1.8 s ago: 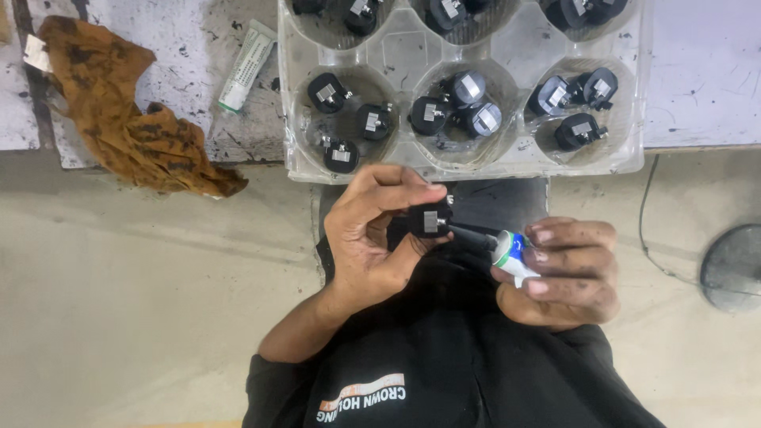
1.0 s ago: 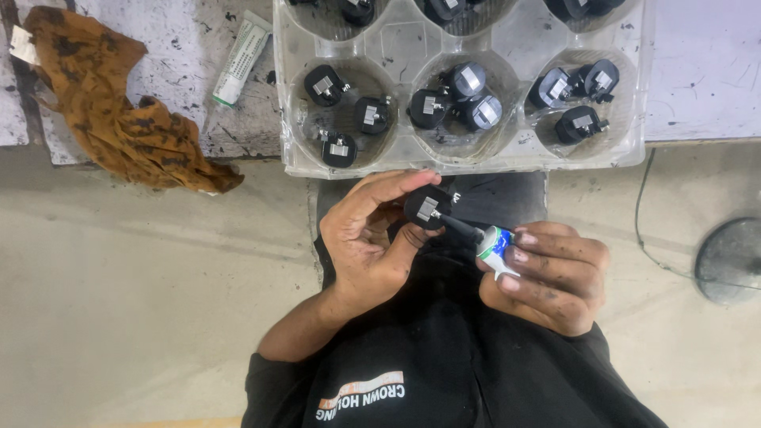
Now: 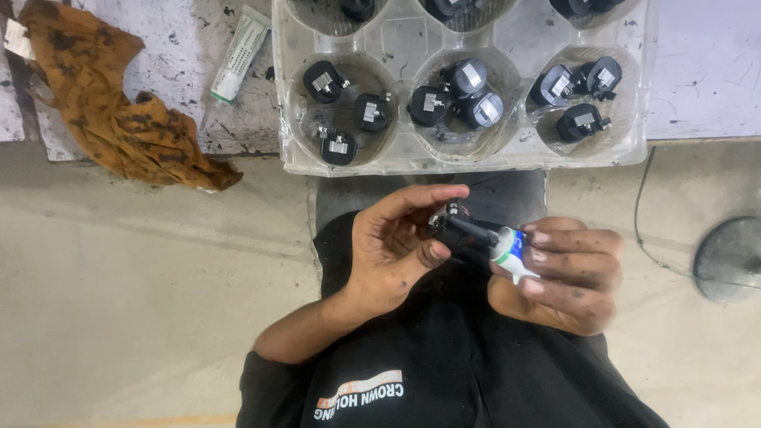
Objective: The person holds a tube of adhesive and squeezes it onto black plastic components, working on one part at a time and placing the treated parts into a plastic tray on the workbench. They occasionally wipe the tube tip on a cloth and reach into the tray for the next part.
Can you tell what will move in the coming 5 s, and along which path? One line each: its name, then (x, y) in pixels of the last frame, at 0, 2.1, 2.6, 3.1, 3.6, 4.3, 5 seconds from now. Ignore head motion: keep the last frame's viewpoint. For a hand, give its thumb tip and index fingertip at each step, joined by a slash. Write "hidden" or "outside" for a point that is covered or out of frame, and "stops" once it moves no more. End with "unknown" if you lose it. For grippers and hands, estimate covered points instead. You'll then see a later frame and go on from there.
adhesive tube with black nozzle: (504, 246) (587, 218) (558, 202) (565, 194) (496, 227) (484, 230) (489, 231)
black plastic component with label: hidden hidden hidden outside (404, 200) (417, 196) (423, 194)
right hand: (491, 254)/(530, 277) (585, 227)/(631, 243) (547, 208)/(596, 218) (560, 210)/(606, 199) (486, 238)/(532, 243) (480, 234)/(511, 254) (478, 240)/(514, 252)

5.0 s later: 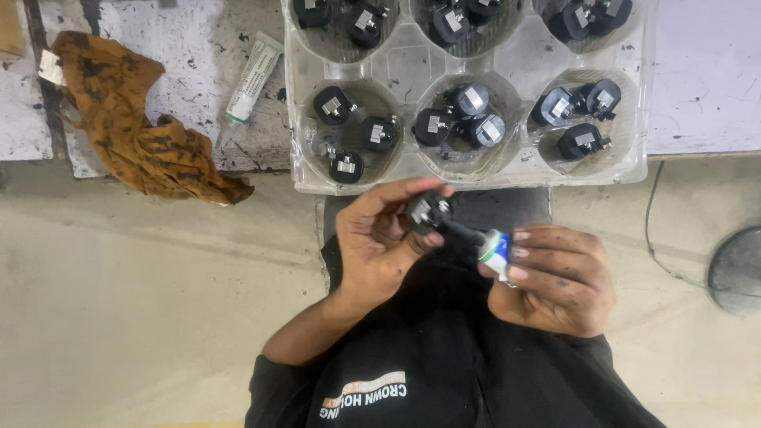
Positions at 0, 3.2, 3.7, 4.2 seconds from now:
adhesive tube with black nozzle: (491, 247) (594, 226) (585, 231) (506, 258)
black plastic component with label: hidden hidden outside (421, 219)
right hand: (481, 255)/(516, 268) (584, 231)/(622, 246) (572, 233)/(621, 240) (485, 273)/(534, 281)

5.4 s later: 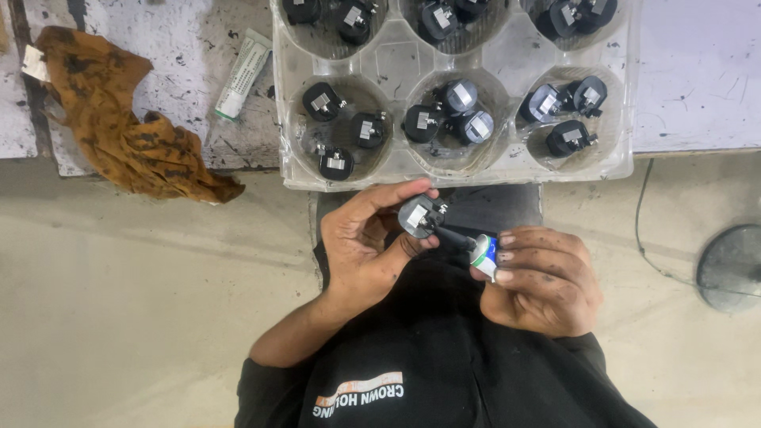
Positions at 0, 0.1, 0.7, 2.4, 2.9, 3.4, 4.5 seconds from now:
adhesive tube with black nozzle: (480, 252) (483, 251) (492, 252) (583, 229) (571, 229) (573, 234) (483, 256)
black plastic component with label: (420, 216) (423, 218) (441, 237) hidden hidden hidden hidden
left hand: (433, 235)/(423, 184) (439, 240)/(428, 185) (432, 258)/(439, 210) unknown
right hand: (480, 260)/(511, 273) (473, 259)/(506, 269) (484, 255)/(519, 272) (576, 231)/(609, 247) (565, 233)/(602, 246) (552, 233)/(605, 249) (480, 259)/(509, 273)

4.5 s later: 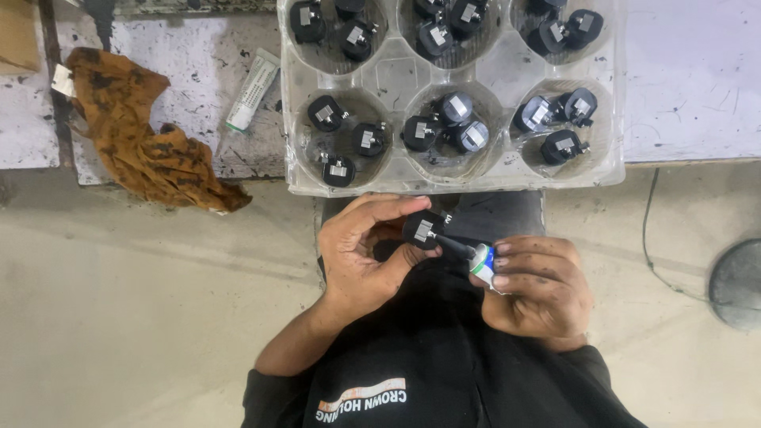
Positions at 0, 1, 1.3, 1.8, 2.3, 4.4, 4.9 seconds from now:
adhesive tube with black nozzle: (480, 262) (479, 265) (502, 261) (482, 256) (480, 258) (572, 256) (571, 252)
black plastic component with label: (422, 229) (427, 227) (439, 242) (438, 248) (433, 245) hidden hidden
left hand: (433, 244)/(423, 199) (441, 246)/(428, 198) (442, 265)/(438, 216) (431, 264)/(441, 228) (420, 261)/(436, 225) unknown
right hand: (478, 264)/(505, 278) (481, 262)/(505, 282) (496, 260)/(531, 277) (485, 262)/(510, 276) (489, 261)/(506, 275) (566, 258)/(606, 270) (555, 253)/(599, 271)

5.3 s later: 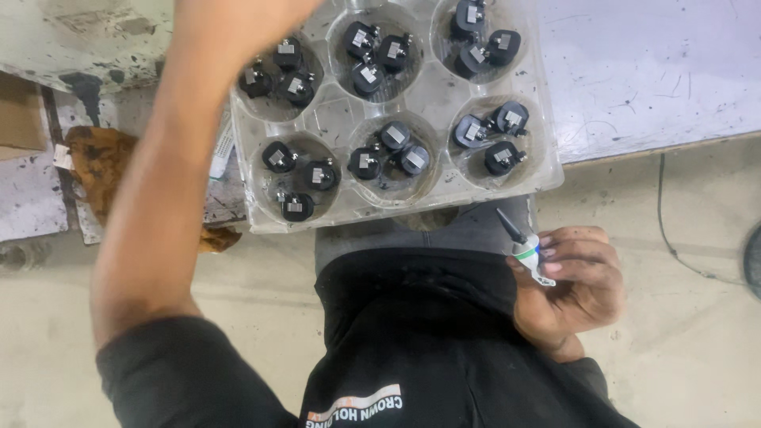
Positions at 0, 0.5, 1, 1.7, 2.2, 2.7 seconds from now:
adhesive tube with black nozzle: (527, 250) (446, 255) (431, 267) (431, 270) (435, 270) (440, 278)
black plastic component with label: hidden (345, 239) (372, 238) (382, 241) (383, 240) (401, 266)
right hand: (506, 253)/(549, 268) (446, 261)/(470, 266) (435, 268)/(452, 280) (446, 268)/(456, 286) (448, 266)/(459, 287) (443, 275)/(464, 291)

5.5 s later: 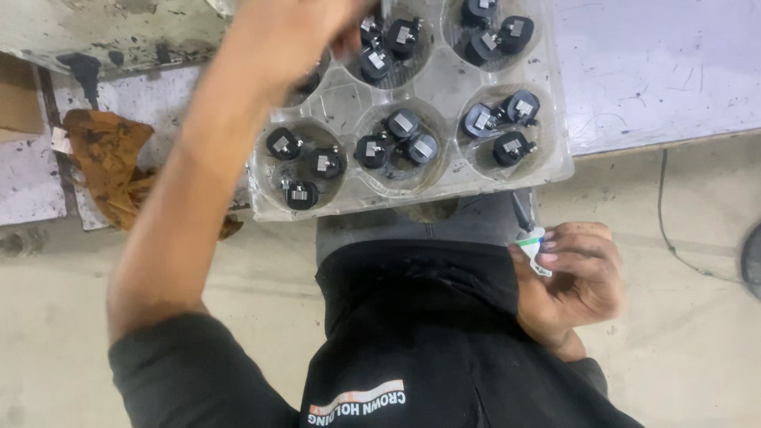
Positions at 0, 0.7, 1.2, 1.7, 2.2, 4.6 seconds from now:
adhesive tube with black nozzle: (530, 241) (466, 275) (448, 272) (449, 275) (466, 276) (551, 241)
black plastic component with label: hidden (392, 242) (394, 240) (397, 239) (414, 251) hidden
left hand: (391, 22)/outside (400, 250)/(381, 220) (400, 255)/(391, 214) (404, 256)/(394, 214) (412, 273)/(416, 225) unknown
right hand: (510, 246)/(544, 263) (464, 284)/(487, 297) (451, 272)/(468, 286) (454, 268)/(470, 289) (457, 278)/(490, 291) (537, 247)/(580, 259)

